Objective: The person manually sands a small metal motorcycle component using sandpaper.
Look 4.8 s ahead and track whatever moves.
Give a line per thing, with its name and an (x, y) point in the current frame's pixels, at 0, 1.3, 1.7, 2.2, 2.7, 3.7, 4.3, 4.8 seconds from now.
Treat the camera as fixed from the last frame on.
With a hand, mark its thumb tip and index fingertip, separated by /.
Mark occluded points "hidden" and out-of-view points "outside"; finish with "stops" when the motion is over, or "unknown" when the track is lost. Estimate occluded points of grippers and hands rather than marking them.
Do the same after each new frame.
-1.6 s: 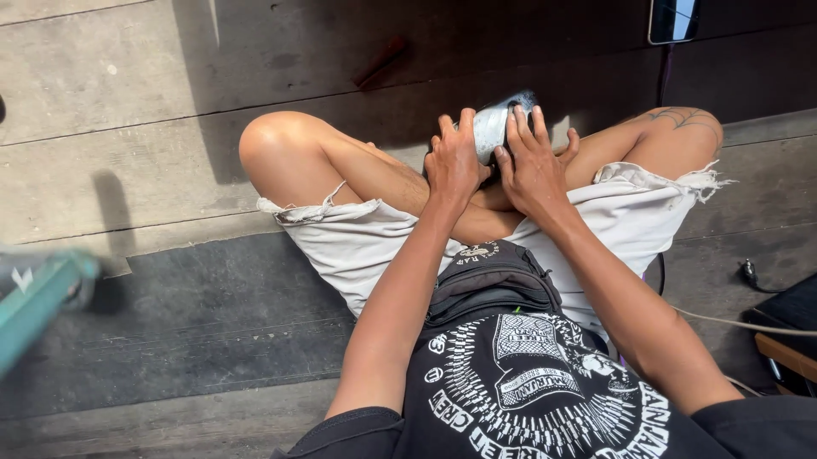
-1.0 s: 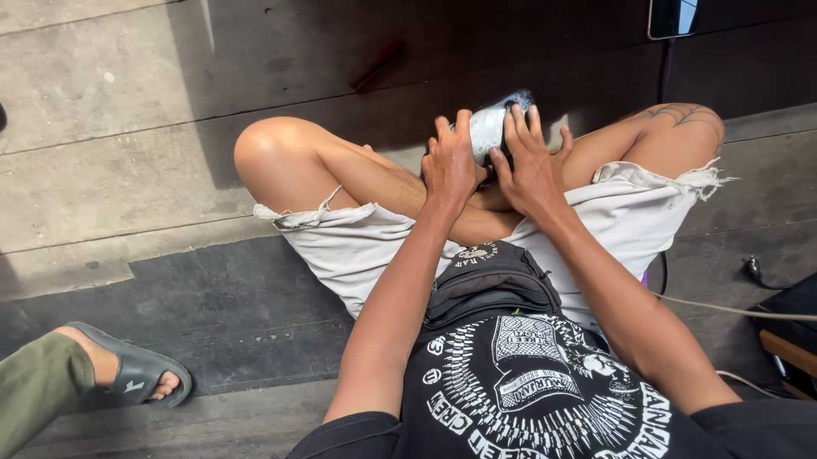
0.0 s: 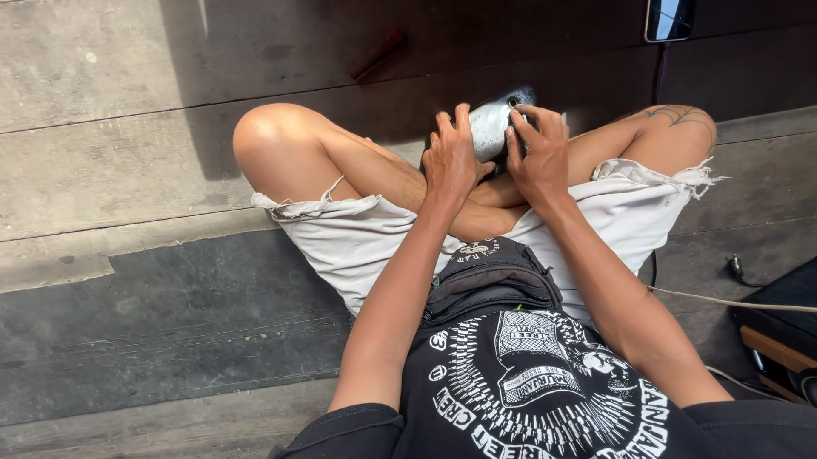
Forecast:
piece of sandpaper: (526, 134) (553, 129) (556, 127) (555, 129) (563, 123) (561, 132) (558, 130) (555, 135)
right hand: (508, 129)/(507, 114) (525, 150)/(515, 106) (521, 144)/(519, 103) (518, 165)/(506, 121) (531, 140)/(530, 100) (524, 167)/(519, 116) (522, 180)/(512, 123) (510, 197)/(497, 145)

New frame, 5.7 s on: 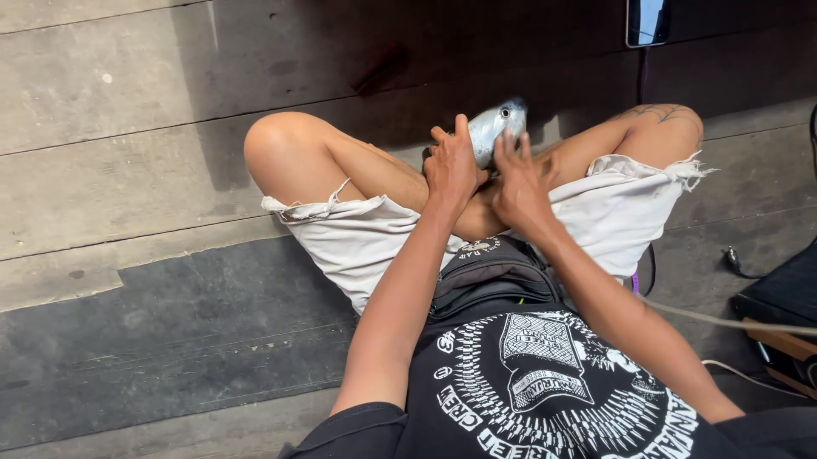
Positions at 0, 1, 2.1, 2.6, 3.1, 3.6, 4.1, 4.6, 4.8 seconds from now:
right hand: (511, 192)/(498, 139) (532, 169)/(517, 112) (533, 167)/(513, 119) (524, 161)/(506, 125) (522, 149)/(509, 118) (510, 154)/(493, 113) (522, 170)/(494, 118) (524, 161)/(510, 108) (528, 168)/(507, 114)

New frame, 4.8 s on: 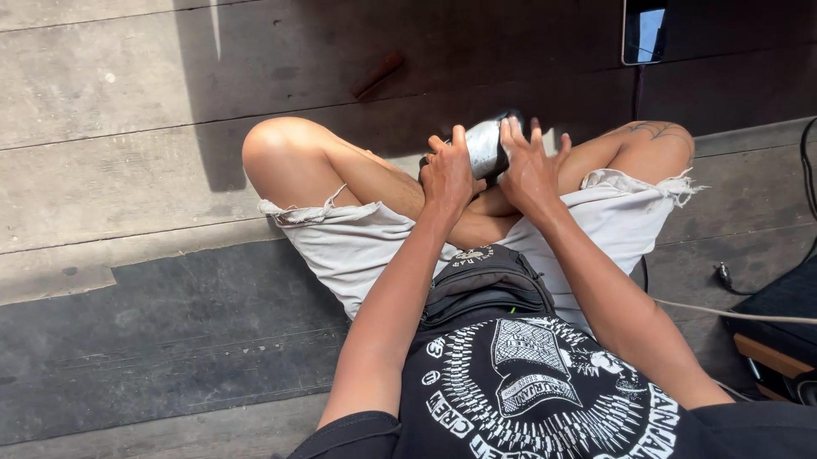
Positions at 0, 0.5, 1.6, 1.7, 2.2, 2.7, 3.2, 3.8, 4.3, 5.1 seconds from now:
piece of sandpaper: (546, 143) (543, 144) (524, 152) (527, 154) (555, 145) (557, 150) (559, 143) (561, 144) stops
left hand: (479, 186)/(457, 141) (480, 186)/(459, 139) (485, 185)/(463, 139) (487, 184)/(466, 139) (488, 185)/(470, 138) (483, 185)/(468, 136) (490, 186)/(471, 142) (489, 180)/(476, 140) stops
right hand: (525, 176)/(505, 123) (517, 182)/(497, 128) (523, 145)/(509, 119) (523, 147)/(512, 120) (521, 155)/(519, 118) (515, 158)/(507, 129) (499, 150)/(514, 121) (497, 131)/(510, 115) (499, 148)/(514, 122) (497, 157)/(512, 126)

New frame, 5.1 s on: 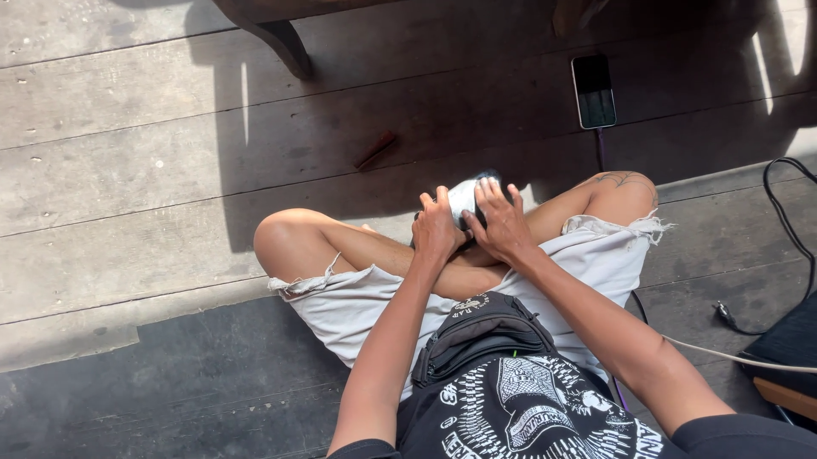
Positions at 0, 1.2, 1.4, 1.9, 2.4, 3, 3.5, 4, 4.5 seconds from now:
piece of sandpaper: (522, 199) (518, 195) (518, 195) (515, 196) (512, 194) (496, 209) (508, 204) (493, 210) (508, 195)
left hand: (464, 232)/(445, 199) (463, 225)/(441, 197) (461, 222)/(441, 197) (462, 231)/(441, 197) (464, 230)/(442, 195) (464, 230)/(440, 194) (465, 230)/(439, 192) (466, 229)/(440, 192) (447, 226)/(442, 192)
right hand: (463, 212)/(474, 186) (462, 214)/(471, 184) (462, 213)/(471, 183) (460, 219)/(468, 187) (462, 214)/(462, 191) (476, 199)/(481, 205) (489, 192)/(506, 207) (471, 202)/(483, 197) (455, 223)/(458, 193)

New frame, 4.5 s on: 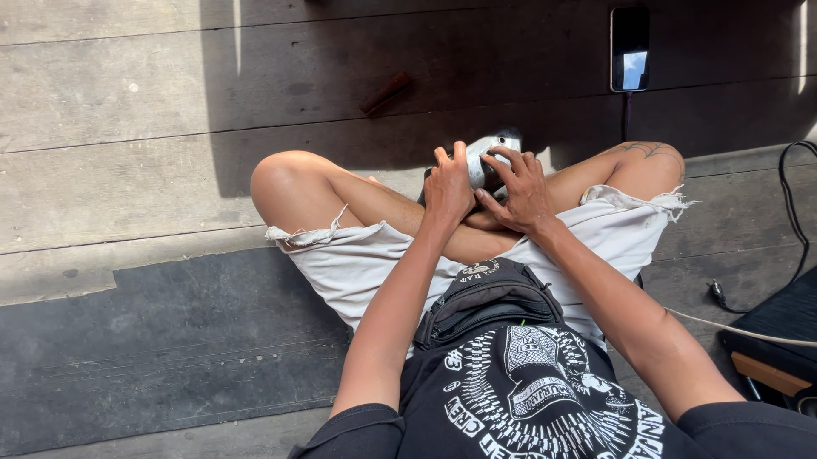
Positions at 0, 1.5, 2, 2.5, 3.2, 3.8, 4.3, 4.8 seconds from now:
left hand: (463, 192)/(462, 154) (474, 195)/(460, 155) (469, 195)/(462, 156) (465, 191)/(461, 156) (477, 193)/(463, 155) stops
right hand: (476, 189)/(483, 157) (483, 177)/(499, 147) (479, 172)/(499, 139) (474, 183)/(494, 145) (480, 185)/(502, 143) (483, 173)/(506, 141) (479, 174)/(509, 141) (486, 175)/(510, 143)

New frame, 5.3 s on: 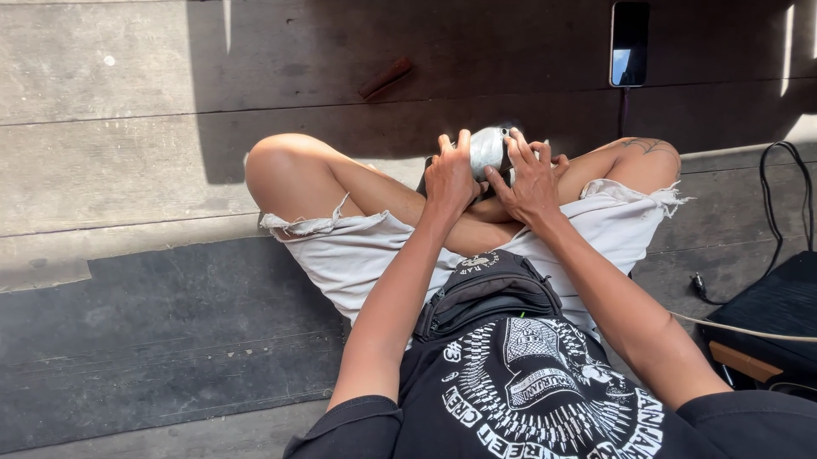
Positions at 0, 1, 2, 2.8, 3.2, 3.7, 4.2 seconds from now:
piece of sandpaper: (534, 156) (518, 171) (520, 171) (543, 149) (525, 166) (526, 163) (538, 153)
right hand: (486, 167)/(506, 138) (490, 182)/(516, 131) (488, 179)/(512, 141) (482, 158)/(511, 129) (489, 168)/(506, 133) (491, 152)/(507, 124) (480, 163)/(488, 135)

